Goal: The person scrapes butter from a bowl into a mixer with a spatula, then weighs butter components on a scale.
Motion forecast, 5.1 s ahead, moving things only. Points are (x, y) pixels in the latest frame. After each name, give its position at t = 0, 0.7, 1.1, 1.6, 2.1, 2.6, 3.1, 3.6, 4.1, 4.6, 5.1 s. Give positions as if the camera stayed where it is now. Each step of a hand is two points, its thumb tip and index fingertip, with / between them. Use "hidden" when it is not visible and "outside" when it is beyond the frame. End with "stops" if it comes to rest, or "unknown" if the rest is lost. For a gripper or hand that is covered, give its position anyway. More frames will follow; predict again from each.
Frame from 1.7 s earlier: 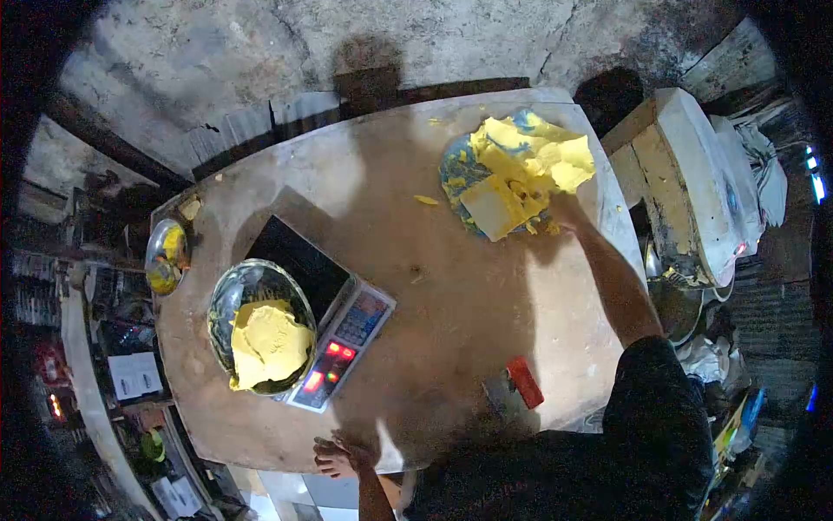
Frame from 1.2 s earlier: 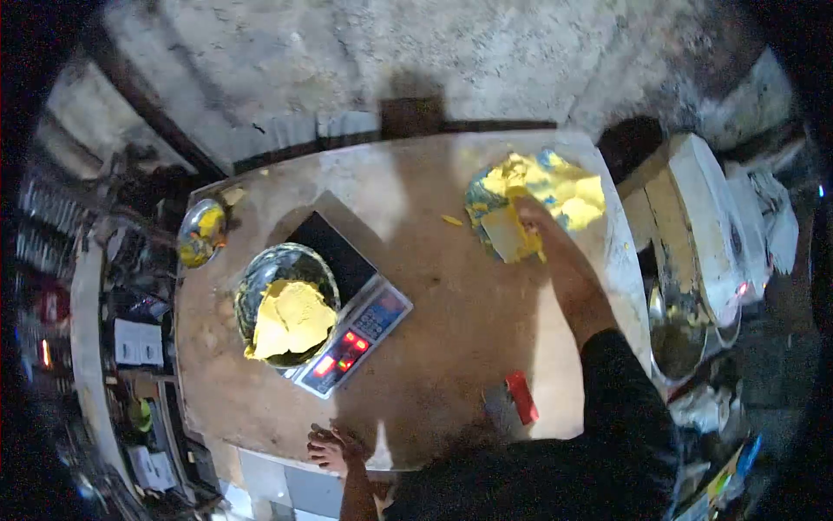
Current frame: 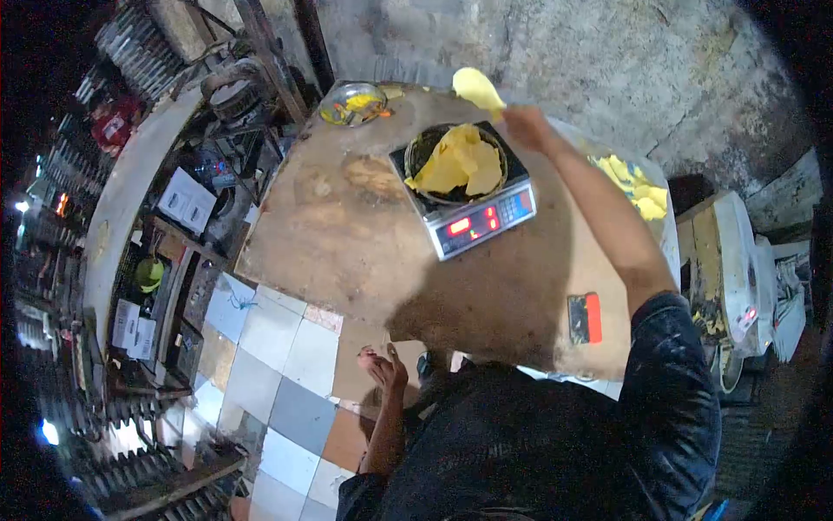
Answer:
butter-coated plastic spatula: (480, 92) (698, 205) (666, 198) (643, 206) (639, 202) (639, 201) (617, 145) (479, 116) (514, 78) (673, 158) (681, 216)
left hand: (396, 345)/(374, 344) (396, 306)/(378, 313) (404, 302)/(403, 293) (402, 297)/(398, 294) (361, 326)/(353, 321) (414, 286)/(413, 278) (401, 308)/(385, 303) (396, 305)/(372, 316) (397, 303)/(374, 317) (397, 303)/(374, 315) (396, 304)/(390, 298)
right hand: (505, 118)/(511, 121) (693, 228)/(694, 233) (664, 218)/(665, 220) (641, 214)/(642, 215) (635, 214)/(638, 218) (633, 211)/(634, 211) (626, 169)/(626, 180) (516, 136)/(518, 132) (538, 118)/(543, 127) (675, 188)/(663, 202) (687, 238)/(689, 241)

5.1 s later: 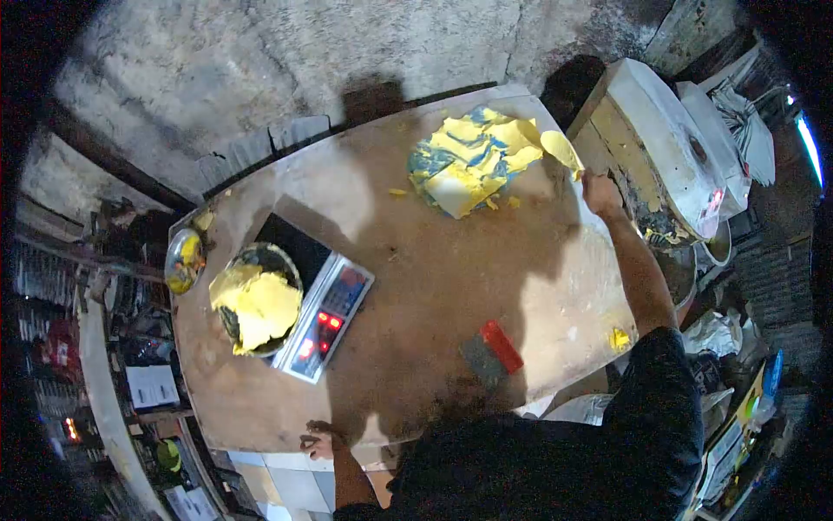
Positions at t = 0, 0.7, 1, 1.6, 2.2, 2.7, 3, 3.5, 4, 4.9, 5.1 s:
butter-coated plastic spatula: (562, 152) (526, 159) (497, 169) (167, 341) (237, 322) (227, 323) (189, 310) (272, 261) (439, 173) (533, 152) (529, 154)
left hand: (311, 427)/(300, 430) (316, 422)/(306, 423) (316, 421)/(303, 428) (324, 464)/(313, 470) (365, 500)/(357, 510) (348, 485)/(341, 486) (364, 485)/(361, 494) (301, 433)/(302, 429) (325, 457)/(323, 456) (331, 490)/(329, 489) (349, 490)/(349, 489)
right hand: (584, 177)/(590, 176) (535, 179)/(535, 177) (515, 181)/(514, 201) (222, 369)/(225, 354) (263, 331)/(266, 317) (256, 334)/(247, 321) (239, 331)/(238, 311) (322, 271)/(322, 256) (469, 206)/(471, 201) (549, 165)/(554, 168) (541, 168)/(544, 167)

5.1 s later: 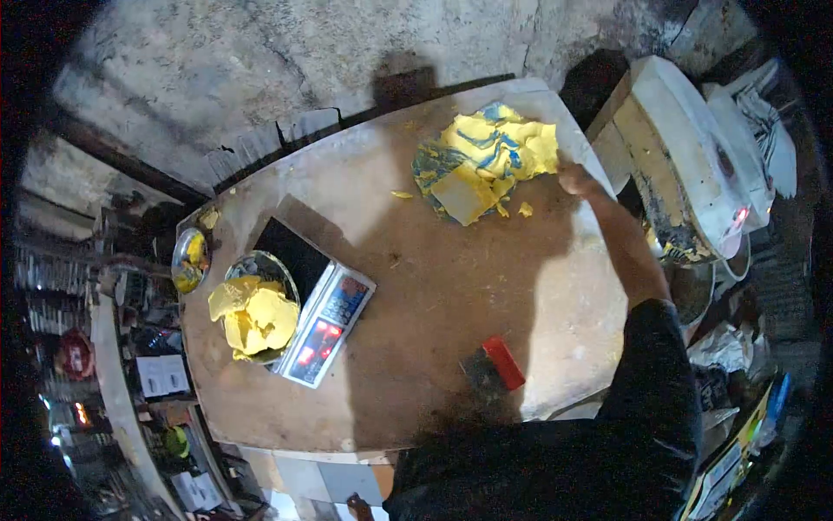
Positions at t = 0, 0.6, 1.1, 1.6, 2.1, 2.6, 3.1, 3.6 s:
butter-coated plastic spatula: (545, 156) (525, 181) (181, 288) (176, 296) (231, 322) (239, 321) (228, 330) (253, 315)
left hand: (347, 489)/(347, 488) (370, 501)/(369, 505) (356, 485)/(358, 482) (385, 507)/(384, 506) (341, 481)/(340, 480) (277, 410)/(276, 402) (269, 373)/(266, 363) (272, 359)/(268, 354)
right hand: (557, 173)/(561, 172) (537, 201)/(541, 223) (232, 329)/(250, 317) (214, 320)/(223, 307) (277, 353)/(287, 339) (281, 336)/(283, 322) (255, 325)/(256, 305) (289, 323)/(295, 312)

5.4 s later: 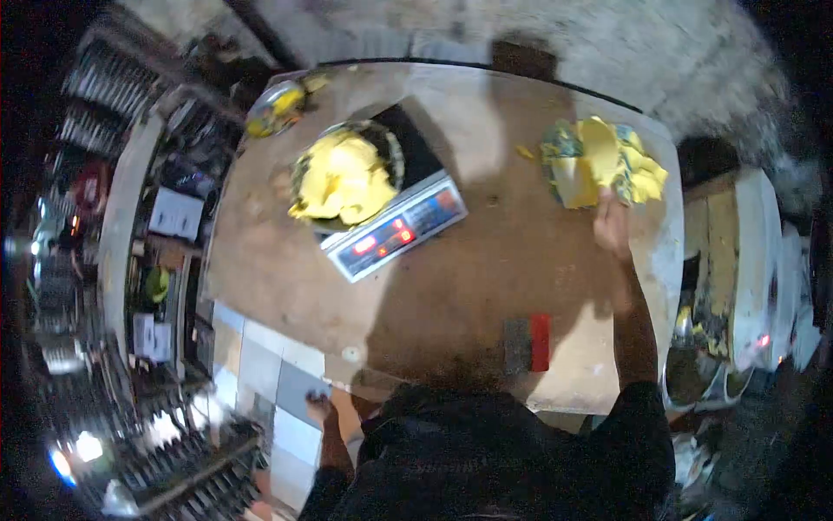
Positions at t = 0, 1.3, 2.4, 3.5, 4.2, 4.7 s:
butter-coated plastic spatula: (600, 152) (384, 186) (707, 175) (612, 224) (370, 63) (314, 97)
left hand: (321, 396)/(311, 389) (323, 249)/(330, 246) (311, 344)/(306, 339) (316, 368)/(311, 364) (274, 350)/(270, 347) (244, 340)/(240, 337)
right hand: (604, 194)/(603, 196) (411, 208)/(438, 235) (686, 210)/(688, 209) (604, 254)/(602, 261) (372, 193)/(382, 175) (321, 146)/(341, 155)

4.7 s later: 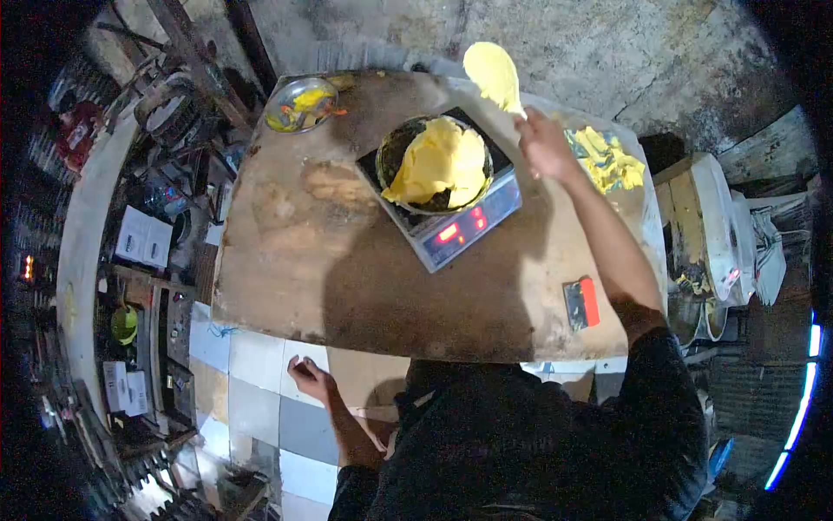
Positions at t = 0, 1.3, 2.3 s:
butter-coated plastic spatula: (496, 78) (484, 153) (657, 272)
large metal bowl of butter: (435, 164) (434, 168) (633, 278)
left hand: (305, 360)/(299, 358) (372, 167)/(372, 166) (591, 271)/(587, 266)
right hand: (520, 118)/(521, 130) (493, 175)/(494, 180) (665, 294)/(664, 294)

